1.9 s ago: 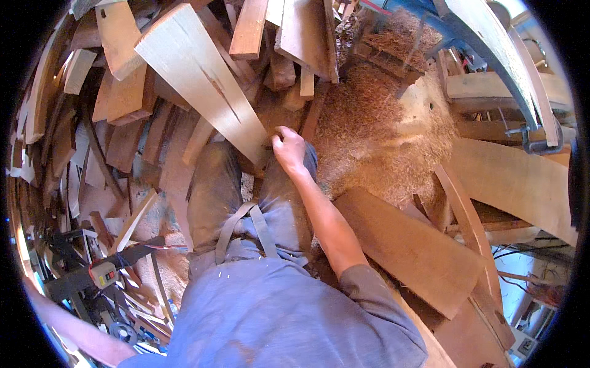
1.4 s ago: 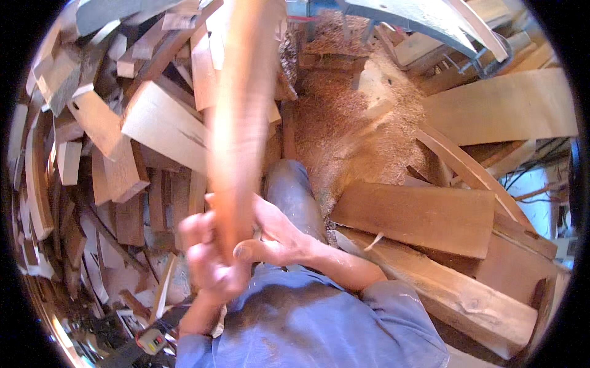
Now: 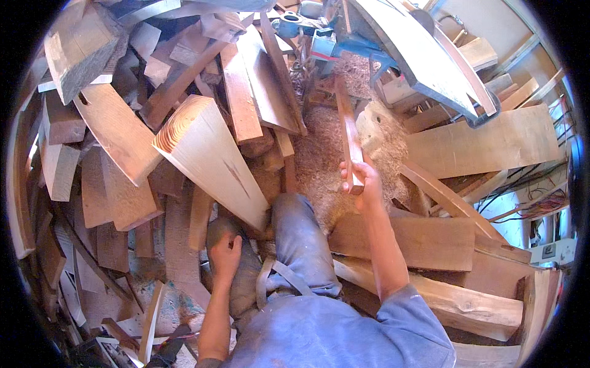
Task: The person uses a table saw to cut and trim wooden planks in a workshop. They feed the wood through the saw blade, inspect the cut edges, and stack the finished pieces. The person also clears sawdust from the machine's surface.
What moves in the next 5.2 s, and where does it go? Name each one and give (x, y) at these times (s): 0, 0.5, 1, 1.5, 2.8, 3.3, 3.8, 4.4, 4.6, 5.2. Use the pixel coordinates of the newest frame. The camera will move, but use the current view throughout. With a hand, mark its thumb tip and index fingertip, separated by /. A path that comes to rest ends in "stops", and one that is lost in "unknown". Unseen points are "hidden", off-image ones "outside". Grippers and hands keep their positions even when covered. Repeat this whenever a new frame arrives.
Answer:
narrow wooden stick: (349, 136) (348, 105) (333, 119) (338, 99) (406, 146) (393, 152) (394, 168) (402, 162) (391, 172) (362, 213)
right hand: (356, 161)/(352, 149) (349, 104)/(344, 106) (329, 122)/(329, 123) (334, 89)/(332, 92) (399, 163)/(404, 163) (389, 174)/(395, 167) (418, 209)/(418, 191) (407, 189)/(407, 182) (406, 208)/(403, 197) (389, 231)/(379, 210)

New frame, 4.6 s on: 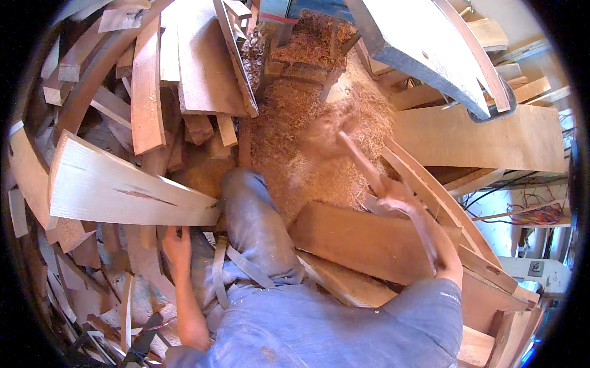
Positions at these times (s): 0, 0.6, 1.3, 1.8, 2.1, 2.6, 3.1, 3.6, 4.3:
narrow wooden stick: (363, 164) (323, 213) (307, 188) stops
dark metal socket wrench: hidden (338, 137) (329, 157) (323, 171) (319, 180) (366, 152) (404, 92) (402, 97) (404, 79)
left hand: (184, 225)/(180, 221) (183, 226)/(179, 222) (187, 231)/(182, 228) (189, 230)/(184, 226) (186, 226)/(183, 224) (188, 223)/(183, 222) (186, 225)/(182, 224) (186, 228)/(180, 224) (187, 239)/(179, 232)
right hand: (382, 203)/(380, 188) (360, 228)/(349, 202) (334, 147)/(335, 138) (324, 176)/(325, 166) (325, 193)/(326, 182) (362, 165)/(361, 168) (397, 100)/(397, 108) (404, 83)/(402, 89) (404, 68)/(403, 73)

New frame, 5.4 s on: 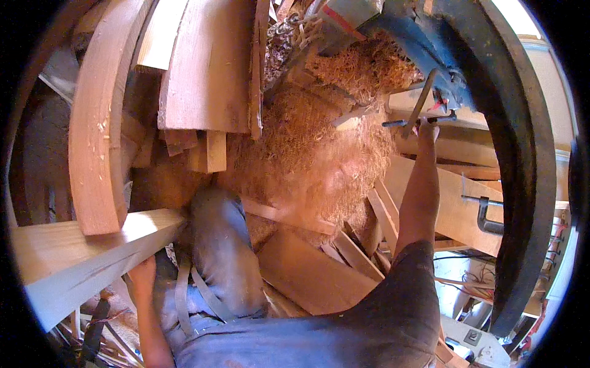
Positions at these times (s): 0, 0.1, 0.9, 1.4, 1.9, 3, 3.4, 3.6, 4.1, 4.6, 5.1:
narrow wooden stick: (288, 217) (288, 217) (288, 217) (288, 217) (288, 217) (281, 219) (324, 240) (320, 213) (281, 213) (288, 136) (287, 136)
left hand: (147, 249)/(139, 243) (146, 253)/(138, 248) (145, 254)/(141, 249) (148, 250)/(141, 243) (151, 249)/(143, 241) (146, 239)/(142, 237) (150, 233)/(146, 229) (146, 238)/(141, 233) (148, 238)/(145, 233) stops
right hand: (420, 114)/(420, 117) (416, 115)/(417, 117) (422, 115)/(420, 115) (425, 106)/(426, 106) (395, 118)/(391, 123) (301, 220)/(309, 212) (329, 225)/(333, 221) (320, 222)/(318, 213) (278, 214)/(280, 200) (278, 126)/(281, 128) (276, 123)/(274, 124)

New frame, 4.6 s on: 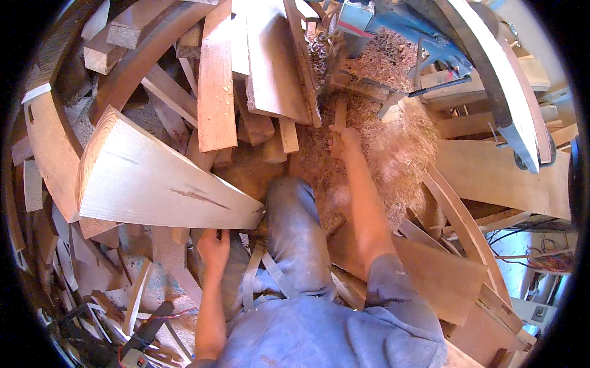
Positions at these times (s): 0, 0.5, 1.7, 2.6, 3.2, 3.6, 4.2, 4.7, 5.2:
narrow wooden stick: (339, 125) (338, 126) (338, 121) (339, 112) (382, 163) (416, 169) (400, 149) (388, 136) (424, 152)
right hand: (331, 125)/(333, 127) (328, 123)/(327, 124) (332, 122)/(331, 126) (340, 102)/(341, 108) (370, 203)/(377, 199) (411, 206)/(416, 203) (429, 144)/(427, 154) (369, 139)/(361, 141) (432, 161)/(424, 168)

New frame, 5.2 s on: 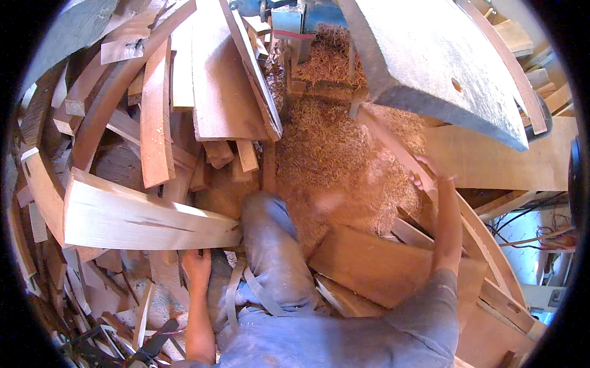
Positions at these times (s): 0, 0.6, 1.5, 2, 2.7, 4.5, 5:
narrow wooden stick: (396, 147) (379, 150) (359, 185) (316, 173) (340, 164) (365, 129) (333, 167)
right hand: (414, 155)/(407, 164) (362, 144)/(356, 147) (361, 211)/(375, 207) (340, 212)/(349, 187) (355, 197)/(364, 174) (376, 181)/(387, 150) (333, 226)/(333, 217)

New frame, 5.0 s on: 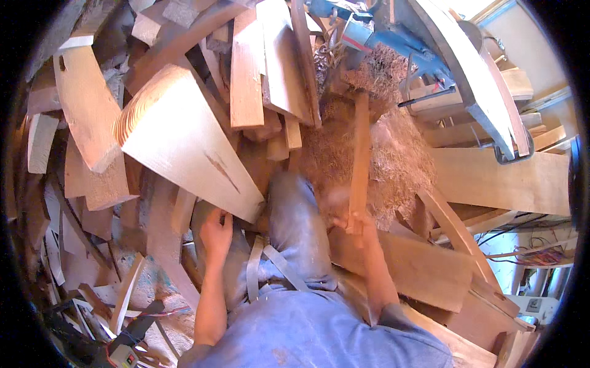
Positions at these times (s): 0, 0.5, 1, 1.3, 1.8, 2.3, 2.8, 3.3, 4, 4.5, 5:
narrow wooden stick: (360, 161) (352, 123) (336, 131) (357, 137) (342, 134) (341, 135) (349, 136) (339, 136) (325, 127) (323, 128) (343, 134)
left hand: (228, 214)/(224, 212) (229, 215)/(223, 212) (227, 219)/(220, 216) (226, 221)/(219, 218) (227, 221)/(219, 218) (230, 219)/(224, 215) (228, 218)/(222, 217) (225, 217)/(217, 213) (212, 219)/(206, 210) (216, 219)/(207, 210) (225, 226)/(215, 219)
right hand: (354, 212)/(352, 205) (353, 133)/(361, 141) (332, 126)/(329, 133) (348, 137)/(344, 143) (340, 132)/(338, 138) (333, 137)/(330, 142) (351, 130)/(346, 135) (333, 137)/(333, 144) (320, 127)/(323, 131) (317, 129)/(321, 131) (335, 135)/(334, 138)

